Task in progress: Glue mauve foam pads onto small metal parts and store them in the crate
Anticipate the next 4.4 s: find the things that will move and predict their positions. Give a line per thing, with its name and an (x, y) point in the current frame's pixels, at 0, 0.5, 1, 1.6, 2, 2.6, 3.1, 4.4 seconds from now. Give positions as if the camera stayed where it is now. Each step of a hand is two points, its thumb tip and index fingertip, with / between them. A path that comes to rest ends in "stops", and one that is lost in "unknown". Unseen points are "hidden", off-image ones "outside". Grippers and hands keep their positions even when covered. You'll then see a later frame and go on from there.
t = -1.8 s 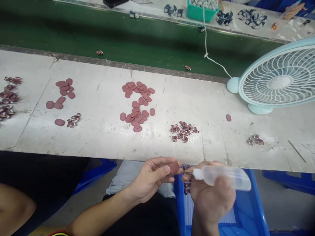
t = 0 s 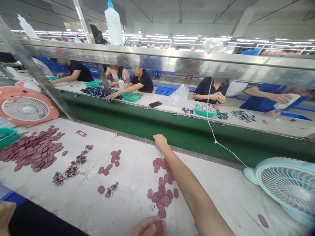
small metal part: (154, 137) (172, 174) outside outside outside outside outside outside
small metal part: hidden (201, 184) (204, 193) stops
right hand: (151, 140)/(152, 137) (196, 183)/(197, 182) outside outside outside outside outside outside

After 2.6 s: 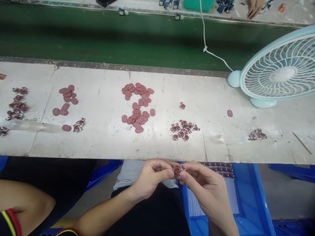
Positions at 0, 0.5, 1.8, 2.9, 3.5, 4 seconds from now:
mauve oval foam pad: (177, 170) (178, 170) (179, 167) (242, 201) hidden hidden
small metal part: (182, 169) (182, 169) (185, 166) (246, 202) hidden hidden
right hand: (181, 174)/(180, 168) (182, 172)/(180, 167) (183, 169)/(183, 165) (245, 198)/(244, 198) unknown

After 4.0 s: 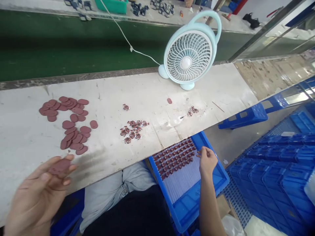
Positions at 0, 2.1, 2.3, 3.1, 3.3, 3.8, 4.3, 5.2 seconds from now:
translucent glue bottle: (171, 123) hidden (153, 157) (170, 124) stops
small metal part: (125, 108) (125, 108) (125, 108) (125, 108) (125, 108) (126, 163) stops
mauve oval foam pad: (62, 165) (121, 167) (120, 167) (108, 167) (103, 169) (111, 168) stops
left hand: (59, 166)/(59, 159) (117, 169)/(124, 157) (116, 170)/(123, 158) (103, 168)/(112, 158) (98, 169)/(107, 160) (109, 172)/(112, 162) (110, 171)/(111, 175) (111, 174)/(112, 177)

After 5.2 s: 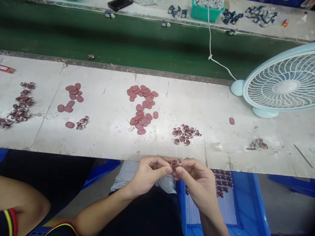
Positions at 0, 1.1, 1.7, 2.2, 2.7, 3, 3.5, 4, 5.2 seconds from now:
translucent glue bottle: (226, 147) (226, 147) (226, 147) (226, 147) (226, 147) (226, 147) (223, 166) (200, 172) (213, 183)
small metal part: (178, 164) (250, 196) (243, 203) (238, 196) hidden hidden hidden hidden hidden
mauve oval foam pad: (174, 165) (243, 191) (240, 201) (235, 195) hidden hidden hidden hidden hidden
mauve oval foam pad: hidden (142, 133) (145, 136) (147, 139) (144, 142) (158, 155) (169, 170) hidden (178, 171)
left hand: (173, 169)/(173, 172) (143, 147)/(145, 138) unknown
right hand: (178, 169)/(178, 167) (249, 195)/(251, 193) (237, 195)/(240, 195) (233, 190)/(236, 190) (256, 184)/(247, 179) (241, 148)/(228, 139) (237, 162)/(215, 157) (210, 169)/(192, 164) (197, 178)/(202, 166)

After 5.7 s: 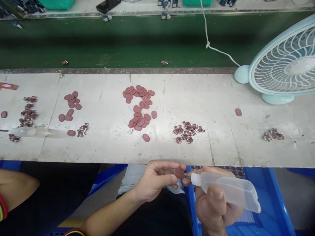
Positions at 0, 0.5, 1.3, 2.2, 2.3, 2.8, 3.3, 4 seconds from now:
translucent glue bottle: (221, 186) (223, 188) (233, 143) stops
mauve oval foam pad: (179, 173) (179, 173) (154, 158) (147, 152) (153, 156) (160, 162) (161, 163) (239, 180)
small metal part: (164, 63) (164, 63) (164, 63) (150, 151) (156, 156) (151, 161) (151, 162) (244, 182)
left hand: (179, 179)/(179, 166) (179, 179)/(179, 167) (152, 157)/(154, 152) (144, 156)/(147, 148) (152, 162)/(154, 152) (155, 169)/(154, 165) (159, 169)/(158, 167) (146, 146)/(148, 140)

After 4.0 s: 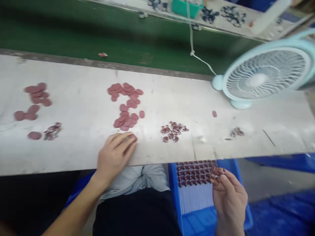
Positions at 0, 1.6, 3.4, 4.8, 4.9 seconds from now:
translucent glue bottle: (209, 140) (211, 139) (197, 181) hidden hidden
mauve oval foam pad: (133, 138) (155, 167) (161, 170) (138, 156) (138, 153)
small metal part: (102, 54) (102, 54) (102, 54) (177, 69) (172, 82)
left hand: (134, 147)/(137, 140) (155, 168)/(160, 161) (159, 171)/(162, 162) (130, 157)/(134, 151) (131, 156)/(135, 150)
right hand: (219, 174)/(219, 170) (228, 137)/(211, 133) (186, 178)/(188, 165) (162, 57)/(166, 57) (161, 75)/(163, 76)

